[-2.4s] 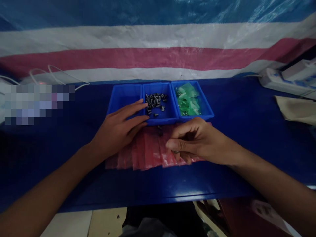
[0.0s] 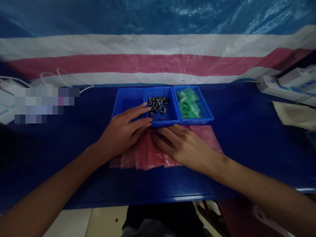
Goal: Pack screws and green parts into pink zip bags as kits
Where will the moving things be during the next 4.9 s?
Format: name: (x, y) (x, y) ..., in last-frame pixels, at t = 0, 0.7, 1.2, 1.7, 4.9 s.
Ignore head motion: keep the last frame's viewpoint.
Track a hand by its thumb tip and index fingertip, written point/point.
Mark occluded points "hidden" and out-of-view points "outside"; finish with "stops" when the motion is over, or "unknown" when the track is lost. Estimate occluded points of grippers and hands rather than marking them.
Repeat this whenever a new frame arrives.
pink zip bag with parts: (206, 138) (206, 138) (206, 138) (208, 141) (186, 114)
left hand: (148, 123)/(153, 122) (149, 123)/(153, 121) (149, 124)/(153, 123) (167, 165)/(177, 158) (153, 114)/(146, 109)
right hand: (161, 141)/(157, 142) (157, 142)/(155, 144) (166, 135)/(165, 144) (203, 123)/(200, 128) (234, 108)/(198, 120)

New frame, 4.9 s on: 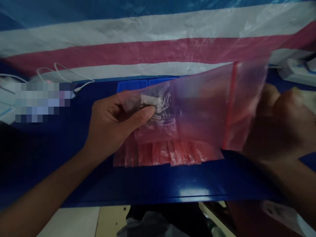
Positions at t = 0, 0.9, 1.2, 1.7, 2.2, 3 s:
pink zip bag with parts: (197, 109) (168, 125) (132, 103) stops
pink zip bag with parts: (210, 153) (210, 153) (210, 153) (210, 153) (198, 136) (212, 176)
left hand: (158, 110)/(151, 104) (155, 105)/(155, 104) (126, 78)/(116, 58) (135, 110)/(137, 116) (152, 122)/(153, 101) unknown
right hand: (275, 100)/(214, 116) (185, 123)/(182, 121) (187, 120)/(182, 129) (181, 135)/(195, 145) (188, 131)/(196, 138) (219, 155)/(236, 180)

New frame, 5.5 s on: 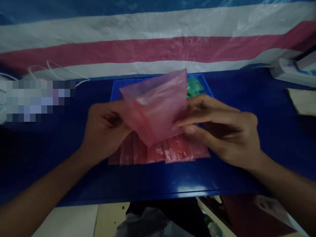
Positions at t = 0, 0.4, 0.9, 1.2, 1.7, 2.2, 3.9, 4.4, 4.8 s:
pink zip bag with parts: (157, 107) (119, 76) (128, 95) (129, 99) (129, 99) (129, 99) hidden hidden hidden
pink zip bag with parts: (198, 149) (198, 149) (198, 149) (187, 129) (171, 131) (99, 70) hidden (173, 92) (182, 124)
right hand: (184, 124)/(178, 132) (184, 117)/(174, 106) (174, 132)/(188, 139) (183, 135)/(191, 142) (176, 146)/(189, 159) (137, 182)/(119, 161) unknown

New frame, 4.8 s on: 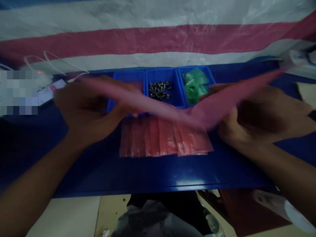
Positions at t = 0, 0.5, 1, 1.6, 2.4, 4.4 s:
pink zip bag with parts: (188, 112) (176, 89) (155, 98) (124, 76) (127, 84) hidden
pink zip bag with parts: (197, 140) (197, 140) (197, 140) (197, 140) (162, 119) (133, 89)
left hand: (141, 99)/(133, 98) (150, 102)/(135, 75) (160, 99)/(148, 83) (116, 64)/(116, 59) (153, 110)/(157, 108) (144, 97)/(138, 97)
right hand: (207, 105)/(199, 96) (241, 78)/(213, 103) (177, 116)/(168, 106) (181, 106)/(172, 95) (180, 114)/(176, 119) (179, 121)/(181, 129)

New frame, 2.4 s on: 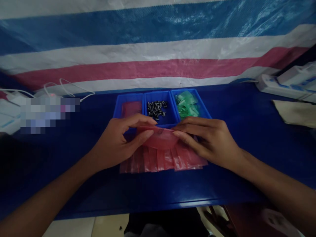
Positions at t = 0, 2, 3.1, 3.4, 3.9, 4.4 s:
pink zip bag with parts: (160, 138) (135, 111) (135, 114) stops
pink zip bag with parts: (192, 158) (192, 158) (168, 156) (172, 138) (168, 109) (170, 120)
left hand: (153, 130)/(156, 127) (145, 117)/(140, 116) (177, 173)/(183, 122) (175, 157)/(169, 117) (154, 127)/(146, 114) (155, 123)/(147, 103)
right hand: (175, 133)/(172, 137) (174, 138)/(178, 145) (182, 164)/(194, 176) (175, 141)/(190, 155) (190, 123)/(193, 127) (186, 119)/(189, 124)

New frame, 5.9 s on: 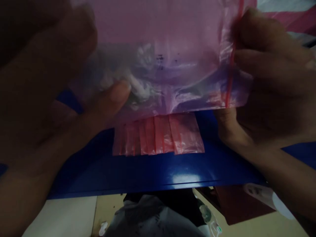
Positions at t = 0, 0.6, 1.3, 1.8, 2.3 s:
pink zip bag with parts: (163, 59) (156, 87) (162, 107) (155, 135) (156, 105)
right hand: (211, 97)/(223, 59) (219, 86)/(217, 94) (180, 110)/(172, 106) (161, 128)/(158, 110) (175, 110)/(170, 103)

